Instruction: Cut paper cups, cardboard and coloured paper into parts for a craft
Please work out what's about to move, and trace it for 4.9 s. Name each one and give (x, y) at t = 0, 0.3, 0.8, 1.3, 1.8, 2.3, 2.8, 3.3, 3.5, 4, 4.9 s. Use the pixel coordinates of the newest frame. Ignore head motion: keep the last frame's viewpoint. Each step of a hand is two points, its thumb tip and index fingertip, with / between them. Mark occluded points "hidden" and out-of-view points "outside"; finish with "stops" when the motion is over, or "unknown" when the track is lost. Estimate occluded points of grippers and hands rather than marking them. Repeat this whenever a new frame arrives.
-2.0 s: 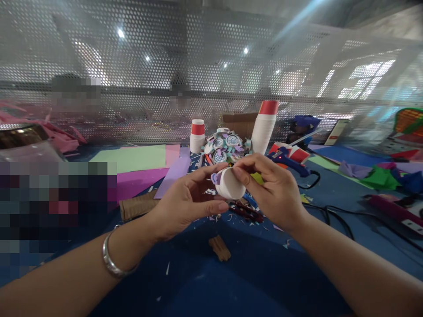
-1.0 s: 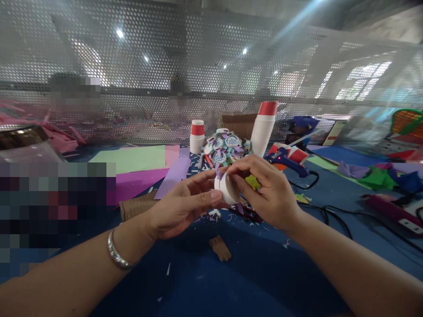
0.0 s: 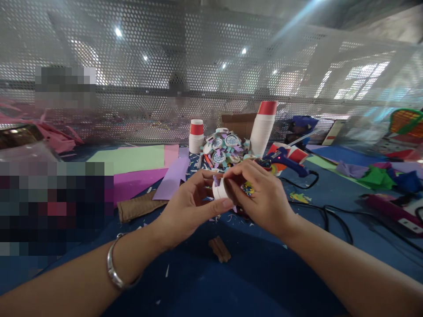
white paper cup base with purple strap: (222, 190) (223, 192) (226, 203) (216, 185) (217, 186) (217, 192) (217, 193) (217, 194) (216, 194) (214, 192) (213, 185)
left hand: (234, 202)/(226, 181) (229, 198)/(228, 180) (225, 199)/(233, 191) (217, 181)/(219, 177) (221, 186)/(219, 184) (218, 182)/(218, 188) (214, 180)/(221, 188) (213, 181)/(223, 188) (212, 180)/(223, 187) (211, 178)/(220, 187) (209, 176)/(215, 179)
right hand: (232, 180)/(226, 180) (234, 179)/(228, 179) (230, 182)/(225, 185) (224, 189)/(226, 186) (222, 194)/(224, 197) (221, 192)/(223, 193) (219, 190)/(222, 192) (219, 191)/(223, 195) (219, 191)/(222, 194) (220, 192)/(220, 193) (223, 186)/(221, 193)

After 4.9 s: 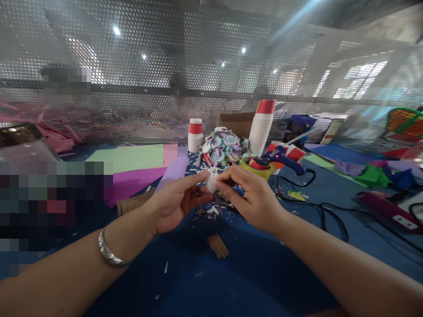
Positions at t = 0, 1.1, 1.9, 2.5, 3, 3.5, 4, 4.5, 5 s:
white paper cup base with purple strap: (211, 183) (214, 181) (215, 183) (212, 180) (206, 173) (200, 171) (209, 176) (212, 179) (211, 187)
left hand: (207, 174)/(214, 177) (211, 181)/(213, 182) (214, 176)/(216, 181) (213, 179)/(215, 181) (210, 173)/(207, 170) (205, 173)/(197, 170) (207, 182)/(204, 178) (214, 180)/(214, 177) (209, 182)/(211, 186)
right hand: (221, 184)/(219, 191) (224, 186)/(226, 192) (224, 187)/(225, 193) (225, 181)/(221, 186) (217, 185)/(223, 194) (221, 179)/(219, 182) (230, 168)/(229, 178) (223, 176)/(220, 175) (220, 178)/(216, 178)

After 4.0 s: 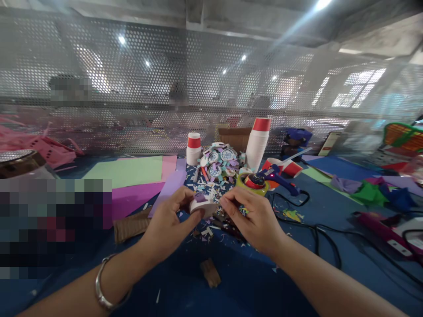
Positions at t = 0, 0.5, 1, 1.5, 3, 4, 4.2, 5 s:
white paper cup base with purple strap: (204, 206) (207, 210) (206, 219) (198, 217) (202, 231) (199, 232) (196, 220) (190, 205)
left hand: (202, 211)/(199, 207) (208, 212)/(209, 208) (203, 217)/(206, 218) (202, 230)/(199, 230) (207, 254)/(199, 240) (208, 250)/(205, 236) (200, 227)/(201, 216) (187, 207)/(187, 205)
right hand: (224, 200)/(223, 209) (218, 208)/(215, 206) (214, 209)/(211, 207) (206, 220)/(207, 222) (206, 234)/(214, 240) (205, 237)/(211, 244) (210, 218)/(212, 226) (207, 213)/(214, 225)

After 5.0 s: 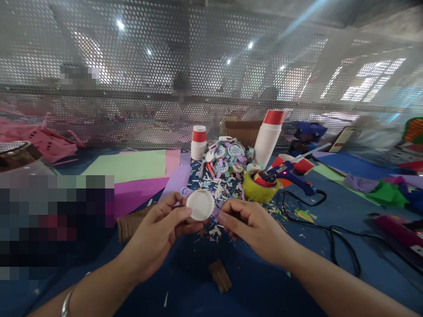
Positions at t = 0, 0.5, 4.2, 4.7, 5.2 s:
white paper cup base with purple strap: (200, 205) (191, 215) (177, 248) stops
left hand: (197, 207)/(196, 205) (195, 214)/(190, 197) unknown
right hand: (218, 214)/(226, 227) (230, 201)/(230, 207) (231, 207)/(226, 208) (230, 208)/(229, 213) (230, 208)/(231, 214)

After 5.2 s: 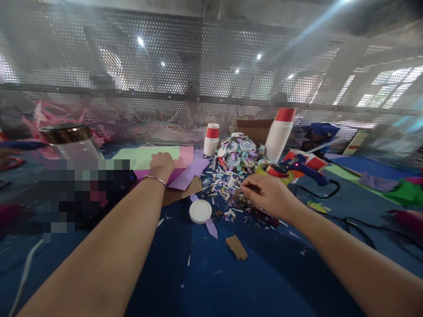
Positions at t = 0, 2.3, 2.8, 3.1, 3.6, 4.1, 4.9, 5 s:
light green paper sheet: (145, 157) hidden (268, 256) (265, 259) (268, 242) (232, 246) stops
left hand: (176, 155)/(171, 150) (247, 274)/(282, 260) (203, 299)/(244, 277) (215, 315)/(245, 289) (220, 259)/(245, 245) (178, 289)/(211, 270) outside outside

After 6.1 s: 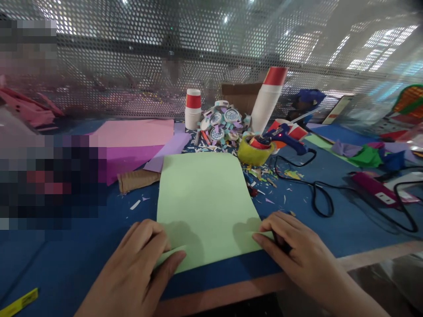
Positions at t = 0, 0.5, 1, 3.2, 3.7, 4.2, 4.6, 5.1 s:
light green paper sheet: (205, 204) (204, 203) (203, 203) (203, 205) (206, 205) (205, 215) stops
left hand: (182, 255)/(173, 259) (180, 253)/(170, 259) (175, 256)/(194, 239) unknown
right hand: (259, 232)/(266, 243) (256, 228)/(264, 240) (256, 230)/(262, 239) (279, 266)/(264, 243) (286, 272)/(269, 250) (284, 276)/(271, 254) (280, 259)/(272, 239) (277, 249)/(267, 239)

